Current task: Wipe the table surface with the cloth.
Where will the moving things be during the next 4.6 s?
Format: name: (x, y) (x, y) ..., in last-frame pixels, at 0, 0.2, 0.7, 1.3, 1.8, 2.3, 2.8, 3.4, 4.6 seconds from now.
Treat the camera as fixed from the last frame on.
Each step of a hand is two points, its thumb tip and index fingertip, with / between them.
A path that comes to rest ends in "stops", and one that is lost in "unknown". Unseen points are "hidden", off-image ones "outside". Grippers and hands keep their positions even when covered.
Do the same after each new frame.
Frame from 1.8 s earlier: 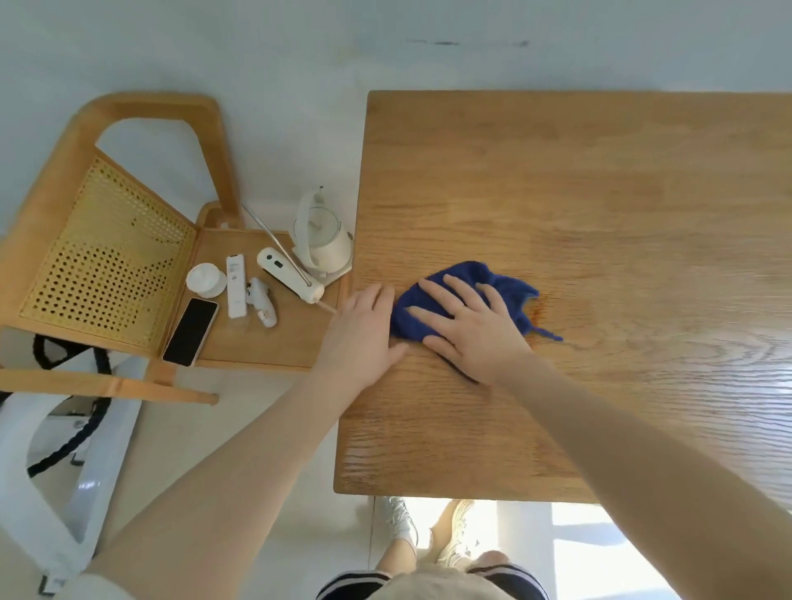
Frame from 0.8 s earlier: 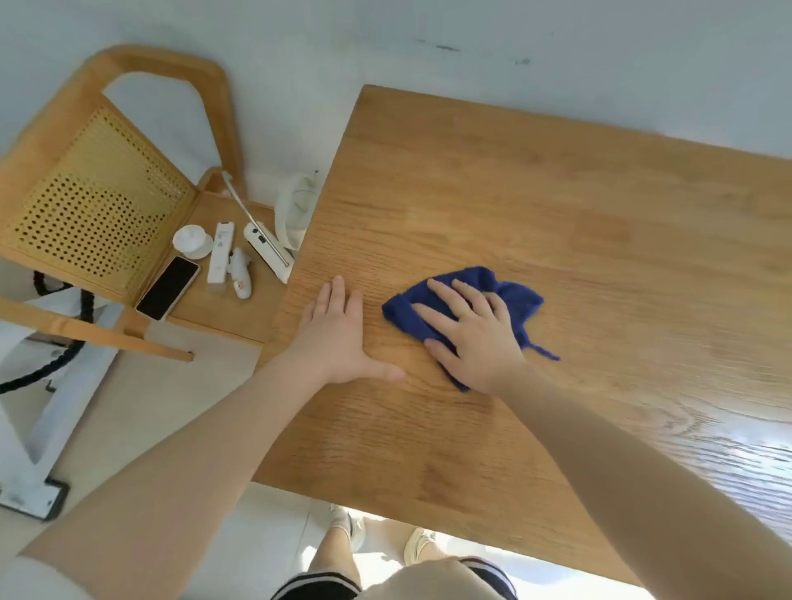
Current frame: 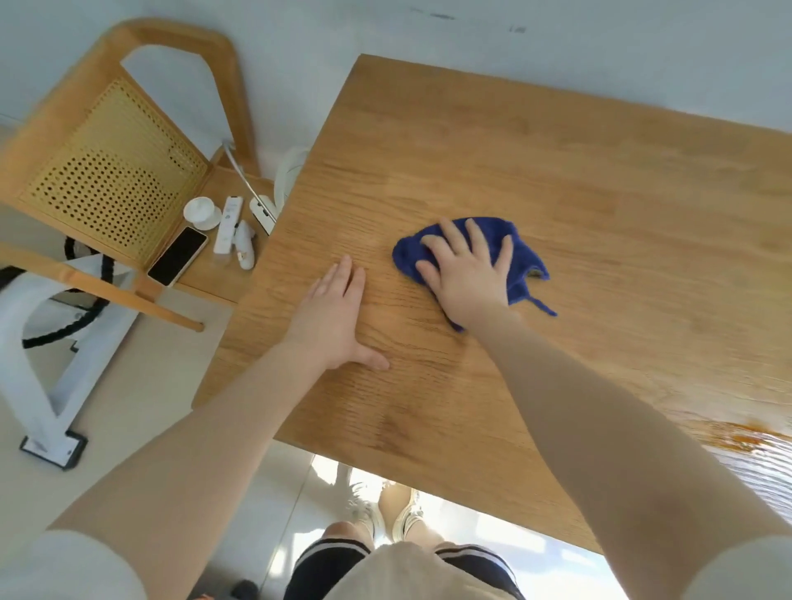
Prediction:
dark blue cloth: (471, 261) (452, 302) (501, 268) (520, 263) (539, 257) (550, 265) (613, 262) (643, 281) (627, 358)
left hand: (394, 362)/(359, 256) (392, 363)/(359, 258) (391, 363)/(359, 257) (442, 343)/(434, 246) (442, 358)/(437, 248) (440, 359)/(434, 252) (540, 363)/(518, 262) (546, 381)/(532, 274) (544, 377)/(532, 274)
right hand: (417, 261)/(422, 245) (404, 318)/(394, 288) (457, 258)/(460, 228) (478, 253)/(481, 226) (494, 256)/(491, 231) (509, 274)/(496, 246) (570, 261)/(560, 234) (597, 280)/(589, 252) (584, 365)/(562, 328)

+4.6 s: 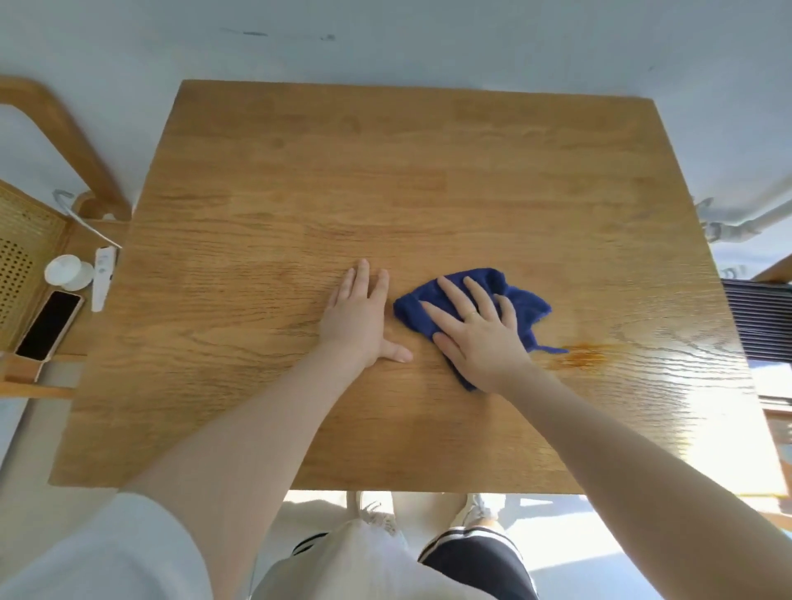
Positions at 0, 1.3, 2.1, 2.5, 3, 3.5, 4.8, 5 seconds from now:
dark blue cloth: (473, 315) (545, 232) (567, 309) (584, 295) (587, 294) (597, 283) (637, 296) (641, 237)
left hand: (412, 352)/(382, 261) (514, 374)/(465, 275) (510, 376)/(463, 277) (511, 377)/(463, 278) (510, 377)/(463, 278) (510, 377)/(464, 278) (596, 348)/(538, 258) (591, 349)/(534, 258)
right hand: (436, 332)/(421, 303) (507, 247)/(495, 219) (541, 333)/(504, 326) (549, 312)/(525, 287) (544, 293)/(537, 263) (555, 277)/(552, 251) (606, 321)/(578, 298) (604, 246)/(588, 224)

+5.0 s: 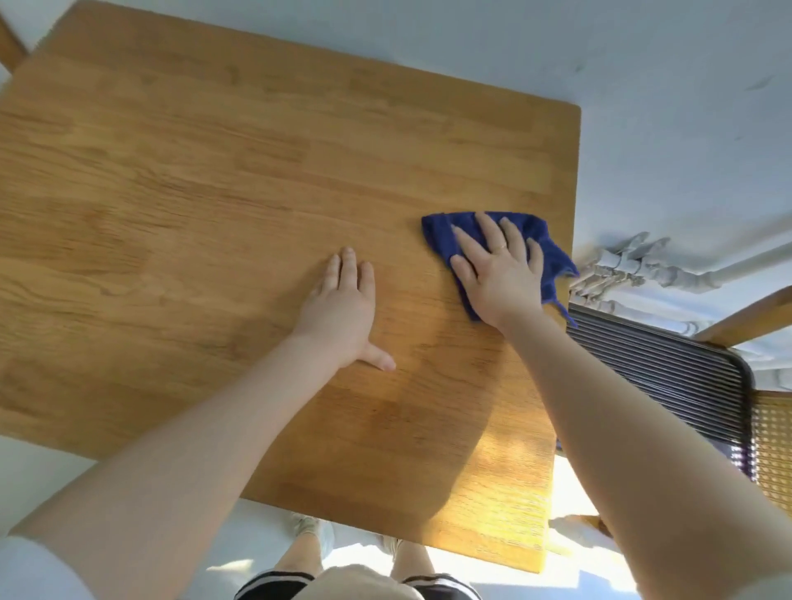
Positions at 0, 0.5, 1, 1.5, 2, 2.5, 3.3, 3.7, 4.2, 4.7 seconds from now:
dark blue cloth: (496, 255) (524, 270) (543, 261) (539, 268) (537, 319) (525, 441) (518, 436) (459, 466) (424, 439) (421, 459)
left hand: (395, 364)/(365, 253) (402, 364)/(369, 253) (472, 381)/(433, 264) (474, 369)/(469, 267) (476, 369)/(466, 267) (471, 367)/(461, 269) (355, 488)/(355, 386) (357, 482)/(355, 384) (354, 484)/(351, 383) (353, 484)/(342, 382)
right hand: (451, 255)/(448, 230) (481, 265)/(484, 238) (506, 255)/(507, 226) (504, 273)/(503, 246) (514, 333)/(502, 301) (497, 475)/(490, 425) (475, 428)/(479, 386) (399, 500)/(395, 426) (377, 472)/(371, 424) (374, 497)/(373, 449)

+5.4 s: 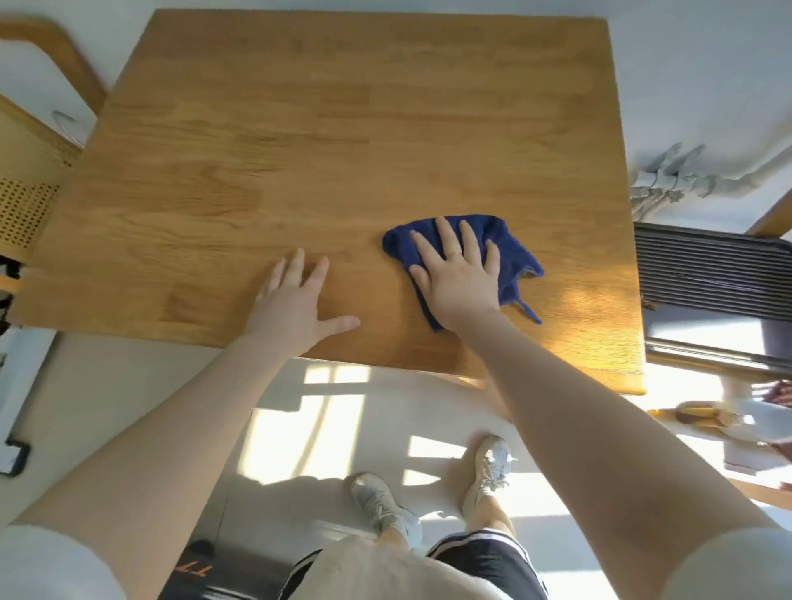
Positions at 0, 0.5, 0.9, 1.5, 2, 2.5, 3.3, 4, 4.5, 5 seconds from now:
dark blue cloth: (460, 260) (428, 260) (409, 304) (372, 304) (335, 303) (322, 304) (284, 240) (225, 282) (208, 262) (172, 221)
left hand: (359, 317)/(323, 249) (355, 322)/(319, 244) (354, 319)/(318, 242) (304, 334)/(265, 249) (258, 303)/(225, 263) (217, 299)/(228, 260) (164, 274)/(179, 240) (156, 290)/(141, 226) (125, 270)/(126, 228) (70, 274)/(85, 247)
right hand: (412, 263)/(415, 232) (379, 261)/(385, 235) (365, 323)/(370, 295) (334, 329)/(333, 304) (307, 347)/(303, 328) (298, 348)/(287, 327) (238, 255)/(242, 227) (183, 304)/(188, 276) (170, 288)/(176, 264) (131, 244)/(124, 218)

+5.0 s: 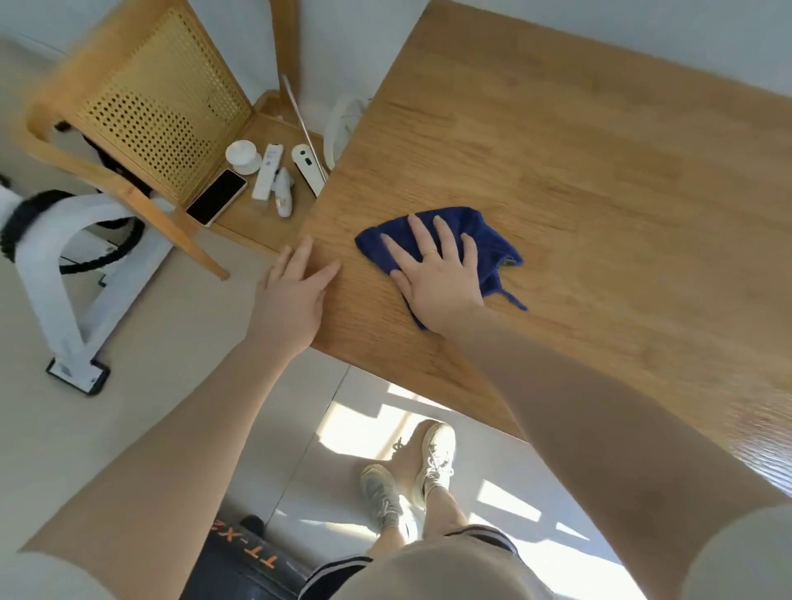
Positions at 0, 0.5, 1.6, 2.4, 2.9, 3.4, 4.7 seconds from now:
dark blue cloth: (439, 255) (384, 254) (331, 279) (434, 103) (432, 11) (419, 40) (411, 110)
left hand: (322, 283)/(335, 254) (264, 286)/(292, 252) (268, 264)/(297, 239) (355, 123)/(358, 75) (363, 100)/(399, 85) (340, 85)/(363, 75) (415, 42)/(431, 12)
right hand: (392, 268)/(385, 234) (342, 278)/(330, 242) (273, 293)/(288, 274) (435, 69)/(442, 63) (387, 27)/(401, 48) (387, 43)/(399, 74) (375, 129)/(401, 75)

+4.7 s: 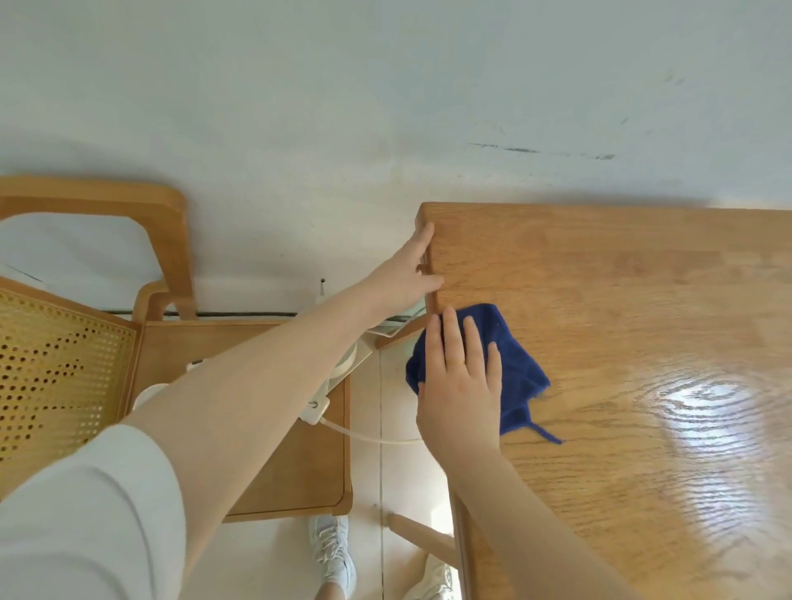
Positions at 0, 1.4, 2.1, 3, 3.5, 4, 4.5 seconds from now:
dark blue cloth: (478, 369) (508, 581) outside outside outside outside outside
left hand: (442, 278)/(432, 224) (475, 462)/(467, 422) (468, 483)/(463, 439) outside/(473, 578) outside outside outside
right hand: (428, 393)/(441, 324) (444, 590)/(488, 529) outside outside outside outside outside

